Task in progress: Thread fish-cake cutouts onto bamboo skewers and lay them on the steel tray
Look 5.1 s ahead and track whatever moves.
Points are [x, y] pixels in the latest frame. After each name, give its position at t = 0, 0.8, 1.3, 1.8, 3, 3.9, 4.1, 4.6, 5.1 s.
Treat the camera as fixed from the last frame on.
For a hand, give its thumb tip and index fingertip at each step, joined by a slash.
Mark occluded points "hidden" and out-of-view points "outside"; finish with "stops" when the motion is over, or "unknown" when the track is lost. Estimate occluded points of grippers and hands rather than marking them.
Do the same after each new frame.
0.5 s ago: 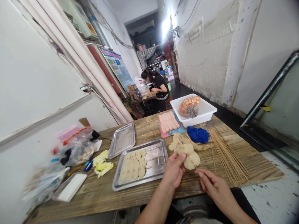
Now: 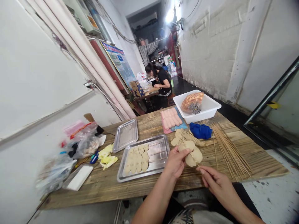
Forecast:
bamboo skewer with fish cakes: [193, 157] [194, 158] [195, 156] [194, 156] [195, 154] [194, 155] [195, 155] [201, 157] [204, 157]
beige fish-cake cutout: [187, 147] [188, 149] [188, 148] [188, 147] [189, 145] [188, 146] [189, 147] [195, 149] [199, 150]
left hand: [190, 149]/[189, 145] [192, 151]/[192, 149] [194, 155]/[192, 146] [191, 151]/[191, 146] [189, 148]/[186, 143] [190, 150]/[187, 144] [194, 153]/[189, 144] [197, 155]/[193, 146] [173, 141]/[175, 140]
right hand: [201, 171]/[196, 169] [203, 172]/[198, 170] [203, 170]/[198, 168] [202, 168]/[197, 169] [202, 167]/[196, 167] [201, 167]/[196, 168] [203, 169]/[197, 168] [212, 173]/[207, 171] [215, 175]/[210, 173]

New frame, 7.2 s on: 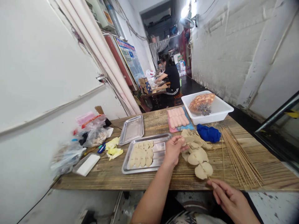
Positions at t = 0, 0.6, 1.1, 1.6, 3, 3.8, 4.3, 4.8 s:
bamboo skewer with fish cakes: [201, 165] [200, 165] [199, 163] [200, 162] [199, 160] [199, 160] [199, 160] [222, 156]
beige fish-cake cutout: [197, 157] [196, 157] [195, 155] [196, 155] [195, 154] [195, 154] [196, 154] [219, 150]
beige fish-cake cutout: [186, 141] [184, 139] [186, 139] [187, 139] [191, 143] [192, 143] [193, 144] [215, 139]
left hand: [185, 138]/[183, 137] [182, 136]/[180, 137] [184, 137]/[183, 138] [184, 137]/[183, 137] [189, 140]/[189, 136] [193, 141]/[195, 139] [187, 139]/[189, 137] [192, 152]/[189, 144]
right hand: [211, 185]/[205, 184] [210, 185]/[204, 181] [209, 184]/[204, 181] [210, 184]/[205, 179] [209, 181]/[201, 178] [209, 180]/[203, 177] [211, 180]/[204, 177] [234, 180]/[227, 176]

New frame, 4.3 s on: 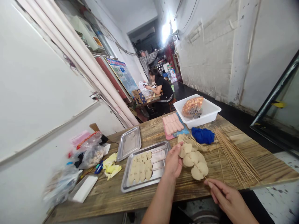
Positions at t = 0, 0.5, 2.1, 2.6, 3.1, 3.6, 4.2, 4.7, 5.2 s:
bamboo skewer with fish cakes: [196, 164] [217, 156] [212, 158] [208, 160] [203, 163] [199, 165] stops
beige fish-cake cutout: [192, 159] [213, 151] [209, 153] [204, 156] [200, 158] [195, 160] stops
beige fish-cake cutout: [186, 149] [208, 141] [203, 144] [198, 146] [193, 149] [189, 151] stops
left hand: [180, 145]/[183, 142] [189, 157]/[185, 149] [179, 149]/[180, 146] [177, 140]/[175, 140] [179, 143]/[176, 142] [180, 143]/[177, 141] [179, 142]/[177, 141] [180, 143]/[178, 141] [182, 144]/[180, 142]
right hand: [209, 184]/[203, 182] [230, 179]/[225, 176] [227, 184]/[221, 179] unknown

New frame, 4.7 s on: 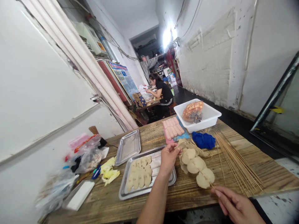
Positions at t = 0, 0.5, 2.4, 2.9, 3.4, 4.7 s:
left hand: [181, 147]/[179, 146] [183, 149]/[181, 147] [182, 148]/[182, 148] [184, 148]/[183, 148] stops

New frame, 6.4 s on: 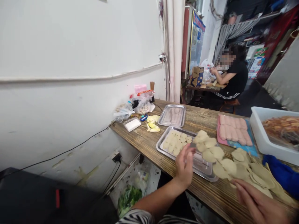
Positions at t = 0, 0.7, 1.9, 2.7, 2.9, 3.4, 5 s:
bamboo skewer with fish cakes: [218, 161] [184, 147] [186, 148] [191, 150] stops
beige fish-cake cutout: [213, 154] [178, 146] stops
beige fish-cake cutout: [206, 144] [172, 144] hidden hidden [175, 144] stops
beige fish-cake cutout: [201, 137] [166, 142] hidden hidden [171, 142] stops
left hand: [191, 153]/[190, 144] [173, 156]/[175, 151] [175, 142]/[174, 135] [184, 148]/[186, 137] [209, 175]/[219, 167] [244, 213]/[265, 216] [255, 163]/[256, 160]
right hand: [236, 191]/[230, 181] [195, 146]/[196, 150] [194, 148]/[194, 144] [238, 157]/[234, 160] outside outside unknown

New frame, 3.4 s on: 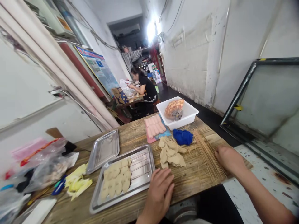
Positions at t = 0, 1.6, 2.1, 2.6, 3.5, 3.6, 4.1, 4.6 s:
bare bamboo skewer: hidden hidden hidden [196, 162] [181, 168] stops
left hand: [170, 186]/[175, 177] [161, 145]/[162, 142] [171, 146]/[171, 143] [169, 143]/[169, 141] [166, 149]/[163, 146] [167, 150]/[163, 146] [168, 151]/[165, 147] [166, 150]/[162, 146]

